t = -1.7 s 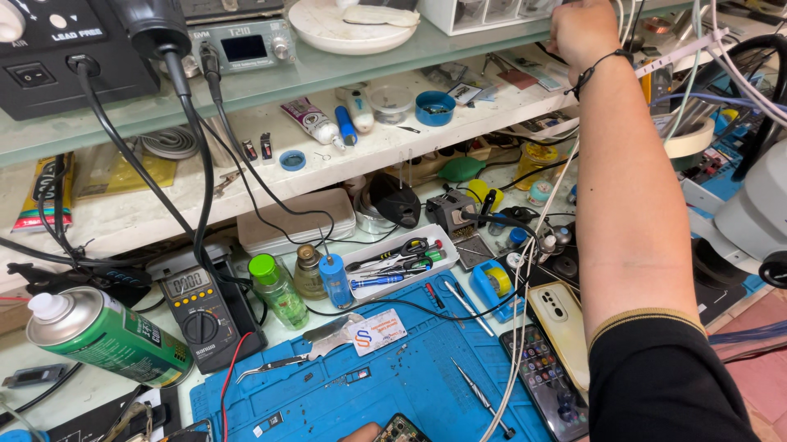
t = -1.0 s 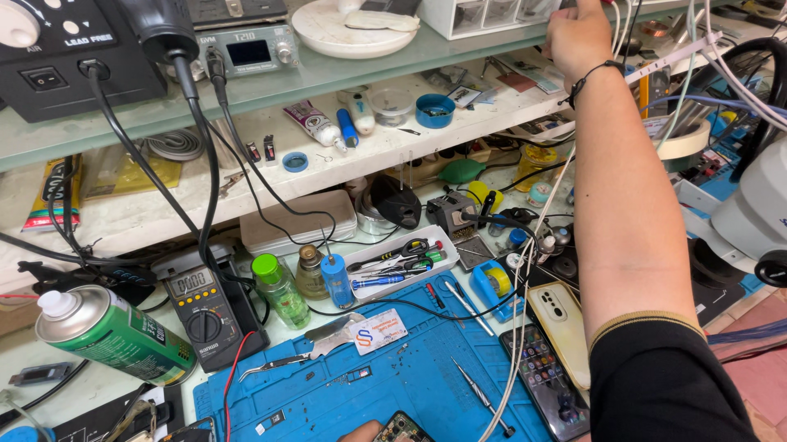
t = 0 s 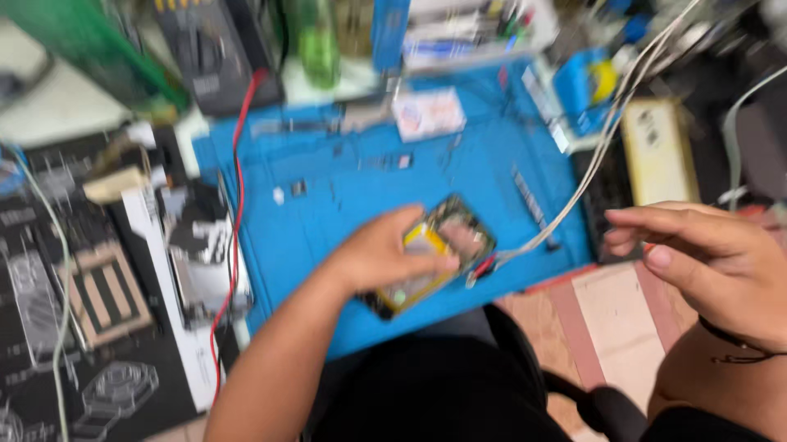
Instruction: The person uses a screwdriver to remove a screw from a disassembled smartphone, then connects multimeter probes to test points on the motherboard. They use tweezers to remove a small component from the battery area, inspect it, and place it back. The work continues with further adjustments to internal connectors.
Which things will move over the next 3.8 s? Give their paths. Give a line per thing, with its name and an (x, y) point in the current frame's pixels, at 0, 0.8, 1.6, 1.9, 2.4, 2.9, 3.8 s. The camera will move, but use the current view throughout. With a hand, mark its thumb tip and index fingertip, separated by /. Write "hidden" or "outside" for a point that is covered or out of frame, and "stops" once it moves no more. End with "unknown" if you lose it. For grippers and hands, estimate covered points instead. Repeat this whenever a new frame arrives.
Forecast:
opened smartphone with yellow-edged battery: (424, 258) (434, 240) (435, 264) (448, 264) (454, 271) (453, 277) (439, 276)
silver precision screwdriver: (531, 206) (531, 206) (531, 206) (527, 194) (573, 185) (523, 238) (436, 300)
small black phone bottom cover: (379, 302) (396, 305) (413, 320) (409, 320) (401, 320) (394, 319) (394, 319)
left hand: (452, 269)/(433, 247) (446, 223)/(438, 224) (448, 269)/(430, 209) (448, 323)/(441, 216) (443, 319)/(441, 232) (421, 334)/(366, 271) (421, 331)/(404, 299)
right hand: (641, 258)/(609, 221) (433, 327)/(435, 309) (509, 275)/(511, 263) (531, 221)/(544, 202) (573, 197)/(588, 186) (539, 255)/(526, 233) (459, 307)/(459, 300)

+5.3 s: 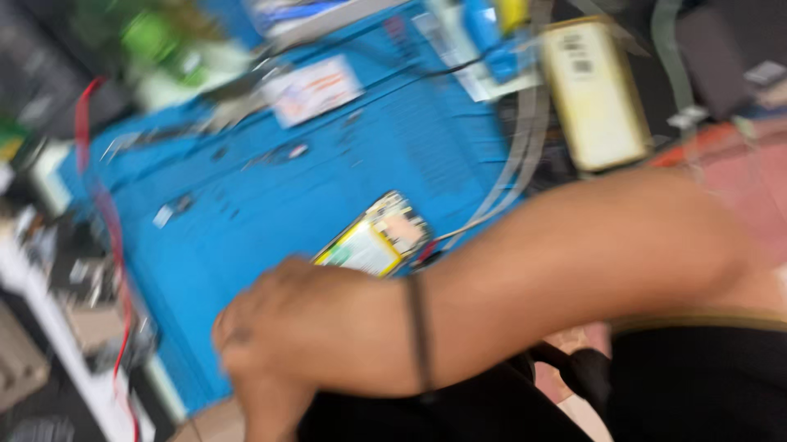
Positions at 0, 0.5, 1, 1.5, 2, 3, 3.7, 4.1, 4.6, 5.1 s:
opened smartphone with yellow-edged battery: (366, 248) (340, 265) (341, 262) (343, 262) (357, 260) (354, 261) (350, 259) (345, 260) (354, 260) (358, 255)
silver precision screwdriver: hidden hidden hidden hidden (309, 310) (302, 315) (294, 316) (298, 312) (302, 307) (393, 253)
left hand: (319, 330)/(292, 295) (347, 316)/(294, 280) (348, 324)/(306, 290) (348, 323)/(311, 295) (348, 328)/(310, 293) (345, 326)/(313, 297) (344, 323)/(313, 294) (344, 322)/(312, 298) (344, 323)/(313, 294) (326, 318)/(307, 299)
right hand: (287, 370)/(262, 359) (341, 294)/(290, 290) (350, 310)/(289, 302) (349, 313)/(290, 308) (359, 300)/(328, 295) (345, 306)/(334, 299) (344, 313)/(330, 306) (321, 318)/(280, 313) (330, 322)/(310, 296) (409, 258)/(401, 237)

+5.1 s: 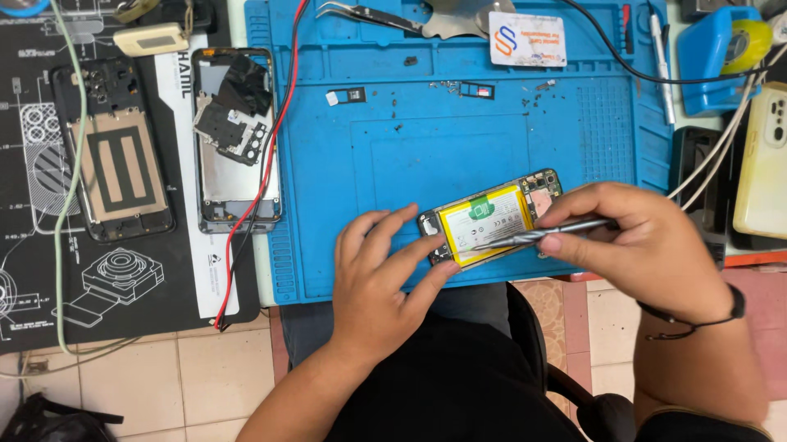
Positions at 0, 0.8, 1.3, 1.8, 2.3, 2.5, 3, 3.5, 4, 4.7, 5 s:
opened smartphone with yellow-edged battery: (489, 221) (495, 224) (495, 224) (495, 224) (491, 224) (485, 225) (491, 225) (485, 231) (470, 249) (461, 252) (459, 258)
silver precision screwdriver: (541, 233) (614, 258) (634, 266) (670, 239) (668, 163) (668, 154) (633, 136) (625, 133) stops
left hand: (450, 268)/(438, 242) (485, 126)/(488, 112) (535, 98)/(544, 86) (526, 136)/(522, 109) (450, 282)/(426, 200) (445, 283)/(423, 213) (443, 284)/(412, 202) (450, 288)/(400, 188) (454, 283)/(388, 178) (452, 277)/(373, 175) (453, 278)/(371, 177)
right hand: (551, 245)/(546, 222) (630, 267)/(640, 251) (650, 276)/(659, 259) (681, 250)/(692, 237) (673, 170)/(681, 161) (679, 165)/(684, 157) (630, 162)/(643, 143) (507, 230)/(501, 213) (452, 239)/(435, 231) (449, 243)/(416, 247) (449, 257)/(421, 261)

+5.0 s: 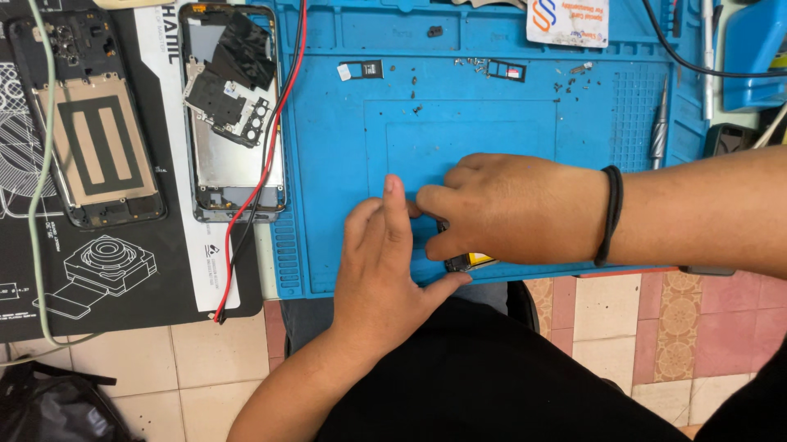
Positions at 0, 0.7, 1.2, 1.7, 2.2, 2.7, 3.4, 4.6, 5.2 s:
opened smartphone with yellow-edged battery: (472, 259) (453, 267) (558, 177) (483, 218) (493, 226) (493, 219) (481, 224) (510, 222) (507, 223)
curved metal tweezers: hidden hidden hidden hidden hidden hidden outside (456, 2) (474, 284)
left hand: (465, 278)/(390, 178) (457, 276)/(383, 175) (460, 276)/(387, 175) (448, 280)/(416, 188) (444, 280)/(413, 196) (445, 272)/(421, 195) (431, 273)/(409, 206) (456, 279)/(425, 185) (435, 288)/(412, 190)
right hand: (464, 260)/(434, 262) (451, 255)/(425, 259) (459, 257)/(430, 250) (489, 286)/(484, 261) (687, 144)/(694, 140) outside outside (485, 2)/(488, 6) (469, 298)/(476, 267)

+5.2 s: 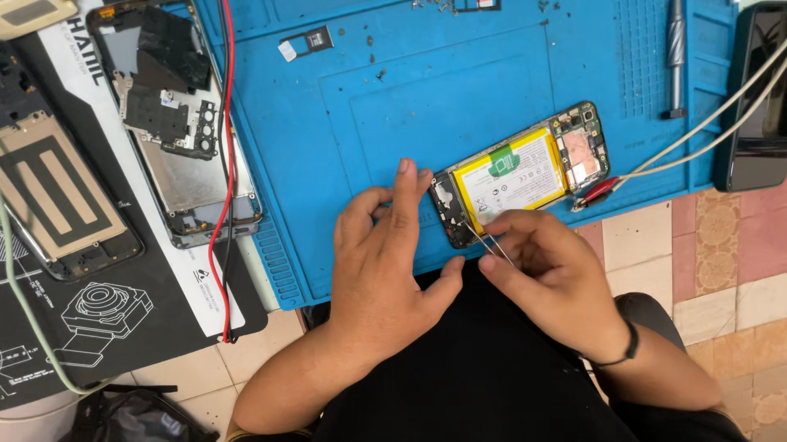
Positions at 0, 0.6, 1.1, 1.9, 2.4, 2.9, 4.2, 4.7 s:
curved metal tweezers: (494, 247) (462, 246) (460, 247) (459, 259) (463, 258) (453, 245) (456, 246) (487, 272)
left hand: (452, 261)/(404, 163) (445, 254)/(401, 163) (442, 254)/(402, 162) (435, 244)/(409, 163) (430, 243)/(427, 178) (429, 238)/(439, 180) (438, 228)/(434, 175) (443, 236)/(438, 180)
right hand: (491, 263)/(493, 228) (466, 268)/(473, 252) (458, 263)/(472, 255) (455, 257)/(466, 261) (465, 261)/(467, 252) (464, 269)/(459, 247) (466, 255)/(464, 242) (494, 288)/(497, 265)

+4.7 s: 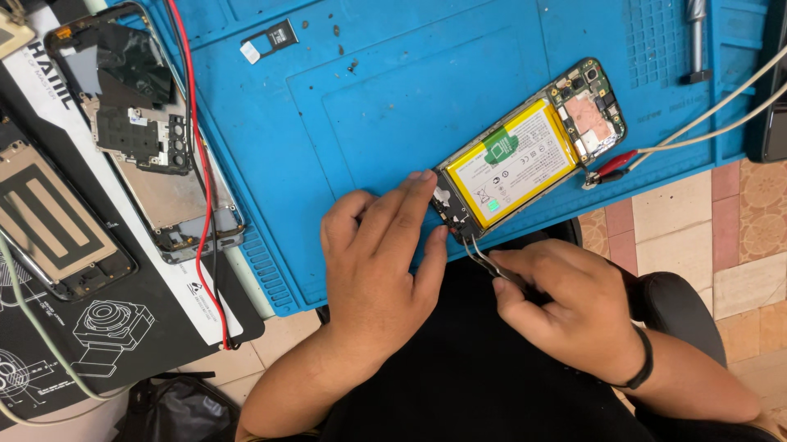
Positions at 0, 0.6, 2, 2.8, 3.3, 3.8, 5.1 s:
curved metal tweezers: (489, 265) (492, 270) (494, 236) (540, 199) (540, 209) (548, 212) (556, 212)
small black phone bottom cover: (455, 206) (455, 206) (452, 207) (475, 188) (472, 188) (477, 189) (483, 186)
left hand: (439, 232)/(427, 175) (440, 233)/(431, 184) (471, 253)/(416, 167) (465, 240)/(416, 164) (462, 213)/(442, 197) (457, 208)/(448, 199) (460, 203)/(448, 188)
right hand: (498, 282)/(499, 258) (498, 281)/(499, 262) (480, 248)/(498, 210) (517, 193)/(529, 184) (512, 201)/(527, 193) (515, 198)/(533, 191) (524, 194)/(542, 187)

